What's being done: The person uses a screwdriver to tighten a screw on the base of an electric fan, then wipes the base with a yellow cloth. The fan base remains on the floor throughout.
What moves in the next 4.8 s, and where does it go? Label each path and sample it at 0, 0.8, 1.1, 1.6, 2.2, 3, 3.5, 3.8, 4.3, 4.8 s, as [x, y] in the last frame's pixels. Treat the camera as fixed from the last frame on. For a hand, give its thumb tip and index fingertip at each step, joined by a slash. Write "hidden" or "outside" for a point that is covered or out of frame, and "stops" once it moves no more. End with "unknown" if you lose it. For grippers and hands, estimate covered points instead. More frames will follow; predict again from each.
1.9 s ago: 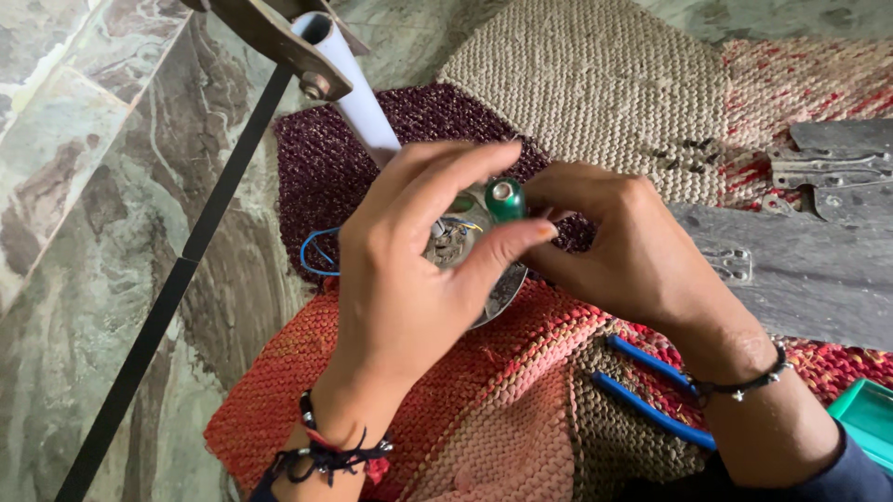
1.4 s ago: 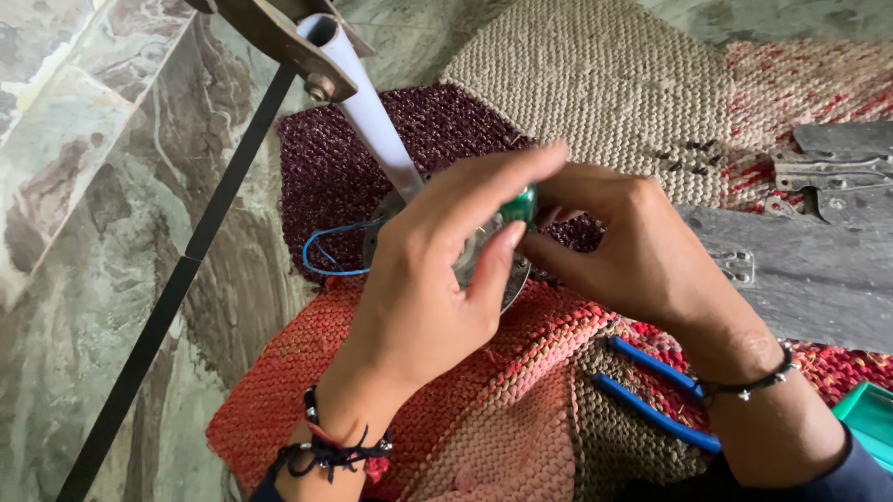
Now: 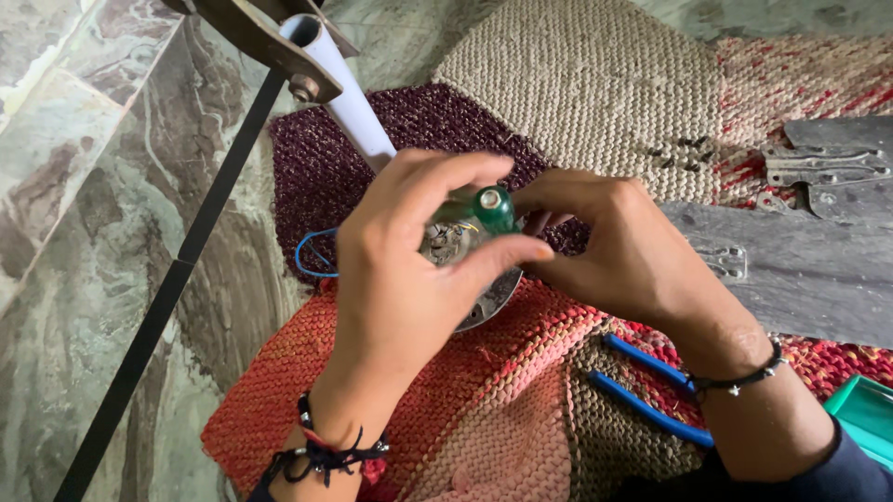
green-handled screwdriver: [494, 209] [504, 207] [501, 208] [495, 209] [511, 202] [518, 186] [520, 202] [512, 200] stops
left hand: [541, 238]/[503, 154] [524, 241]/[496, 155] [528, 235]/[490, 173] [553, 234]/[511, 152] [535, 213]/[537, 143] [510, 209]/[521, 143] [548, 220]/[532, 174] [529, 223]/[524, 175] [532, 222]/[510, 168] [532, 228]/[494, 169]
right hand: [530, 255]/[511, 207] [519, 256]/[508, 207] [517, 255]/[507, 207] [528, 255]/[507, 204] [529, 244]/[519, 196] [520, 231]/[518, 185] [526, 243]/[512, 197] [525, 238]/[514, 189] [525, 248]/[510, 209] [525, 246]/[514, 203]

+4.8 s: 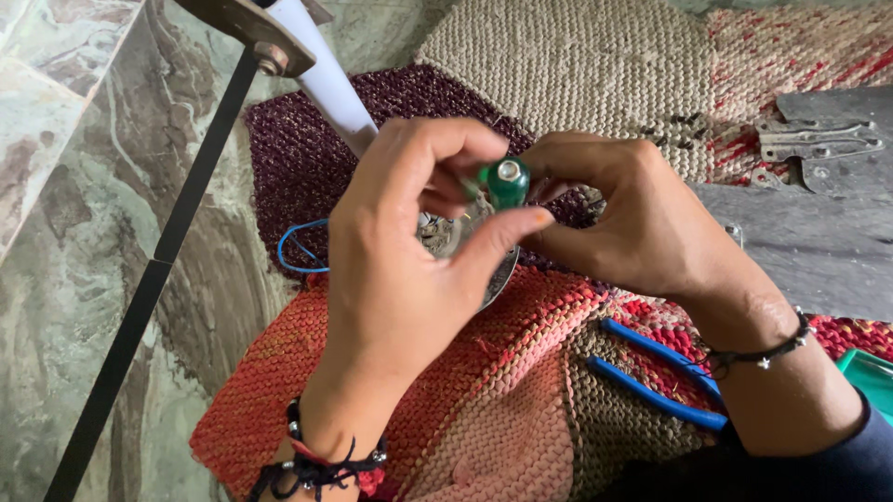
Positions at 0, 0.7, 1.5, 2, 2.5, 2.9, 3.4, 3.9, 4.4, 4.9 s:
left hand: [536, 213]/[495, 150] [544, 219]/[492, 149] [549, 226]/[493, 158] [514, 197]/[516, 149] [527, 204]/[514, 141] [509, 202]/[526, 137] [524, 212]/[527, 155] [521, 211]/[516, 148] [516, 201]/[518, 142] [505, 212]/[516, 140]
right hand: [526, 234]/[513, 188] [521, 241]/[505, 185] [522, 245]/[510, 187] [518, 236]/[515, 179] [525, 230]/[512, 169] [524, 223]/[520, 171] [531, 234]/[524, 187] [532, 236]/[516, 185] [534, 239]/[521, 174] [537, 237]/[517, 157]

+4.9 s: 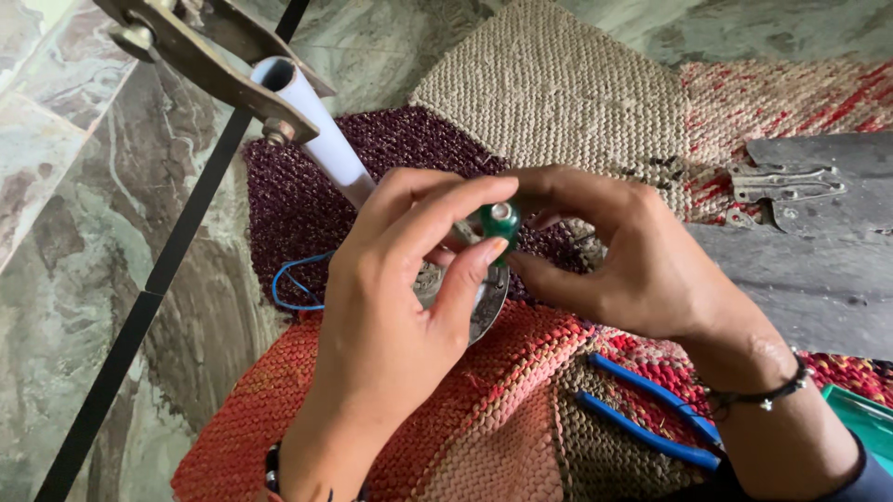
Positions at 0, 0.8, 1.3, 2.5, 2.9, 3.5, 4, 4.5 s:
left hand: [491, 249]/[501, 185] [514, 260]/[509, 204] [509, 253]/[516, 202] [512, 248]/[503, 196] [516, 254]/[511, 200] [497, 235]/[503, 190] [499, 239]/[494, 174] [522, 256]/[514, 177]
right hand: [522, 270]/[504, 194] [517, 285]/[505, 203] [528, 281]/[515, 217] [519, 274]/[501, 184] [518, 266]/[503, 173] [511, 267]/[505, 206] [514, 262]/[497, 192] [518, 251]/[500, 157]

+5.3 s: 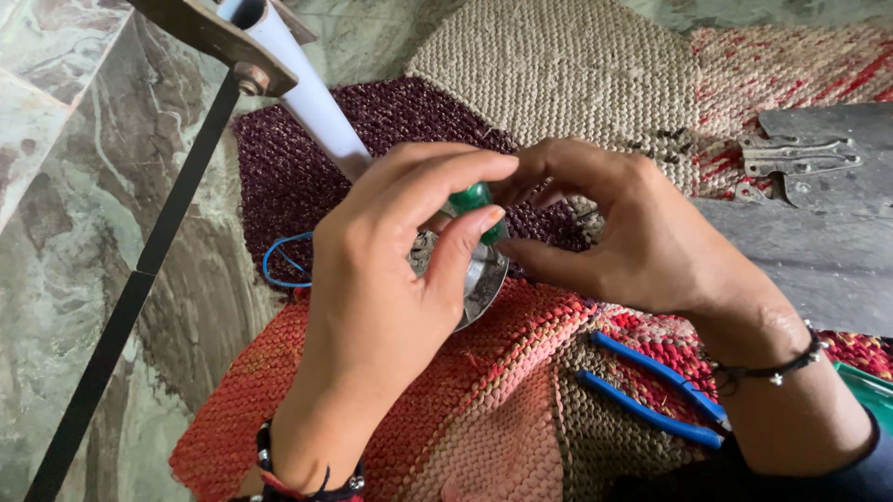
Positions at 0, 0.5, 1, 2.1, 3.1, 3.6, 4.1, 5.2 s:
green-handled screwdriver: [477, 209] [505, 205] [514, 206] [527, 212] [502, 214] [504, 217] [490, 224] [500, 223]
left hand: [494, 206]/[504, 150] [516, 218]/[534, 154] [542, 227]/[534, 161] [525, 237]/[527, 131] [509, 248]/[516, 183] [534, 243]/[526, 181] [541, 250]/[480, 186] [517, 247]/[534, 186]
right hand: [515, 257]/[506, 190] [519, 256]/[507, 192] [522, 258]/[507, 198] [509, 262]/[492, 209] [519, 266]/[500, 211] [514, 268]/[496, 212] [518, 280]/[494, 211] [518, 265]/[505, 204]

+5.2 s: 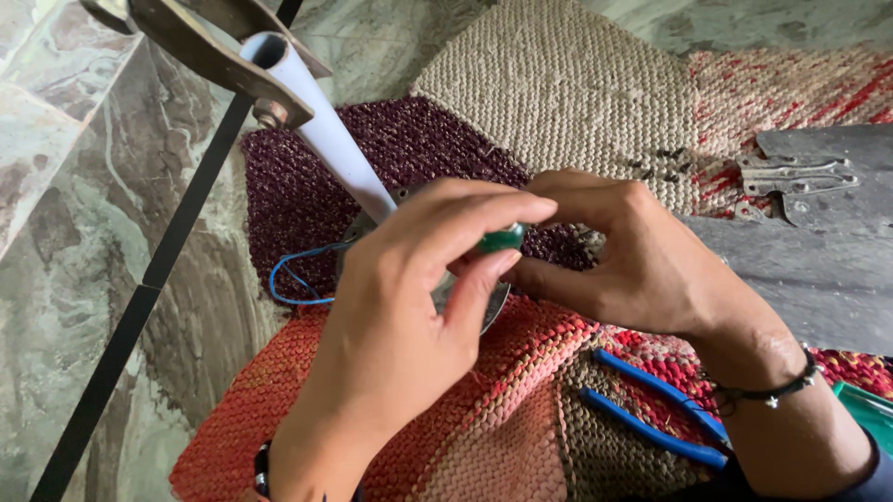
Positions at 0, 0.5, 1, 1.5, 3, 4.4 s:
green-handled screwdriver: [502, 238] [505, 234] [507, 235] [503, 234] [507, 232] [501, 219]
left hand: [518, 263]/[536, 206] [538, 259]/[506, 193] [539, 276]/[503, 160] [516, 265]/[534, 199] [539, 258]/[541, 191] [531, 245]/[530, 162]

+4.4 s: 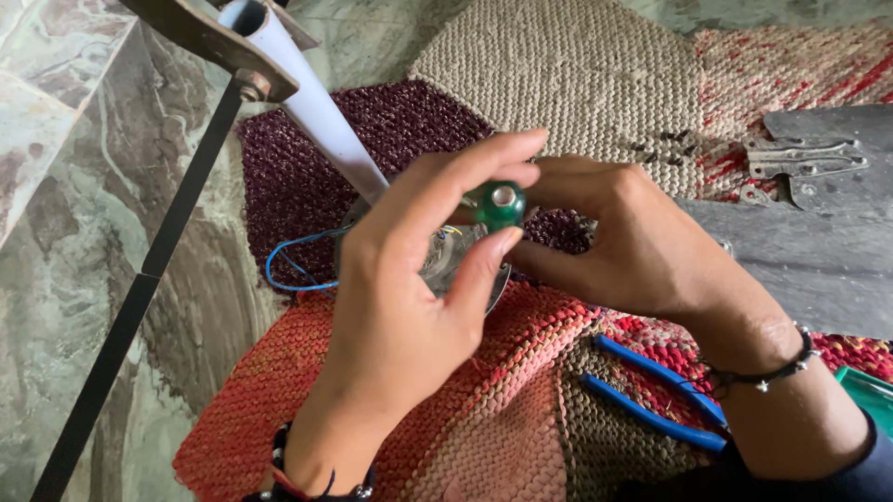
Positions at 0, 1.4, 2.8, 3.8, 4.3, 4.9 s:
green-handled screwdriver: [501, 206] [519, 218] [512, 215] [507, 206] [530, 206] [503, 211]
left hand: [531, 232]/[529, 145] [550, 244]/[533, 172] [546, 246]/[516, 166] [523, 230]/[528, 163] [535, 235]/[531, 174] [541, 246]/[500, 156]
right hand: [516, 260]/[497, 193] [524, 266]/[503, 209] [522, 266]/[501, 213] [511, 257]/[499, 197] [519, 266]/[504, 224] [522, 263]/[505, 215]

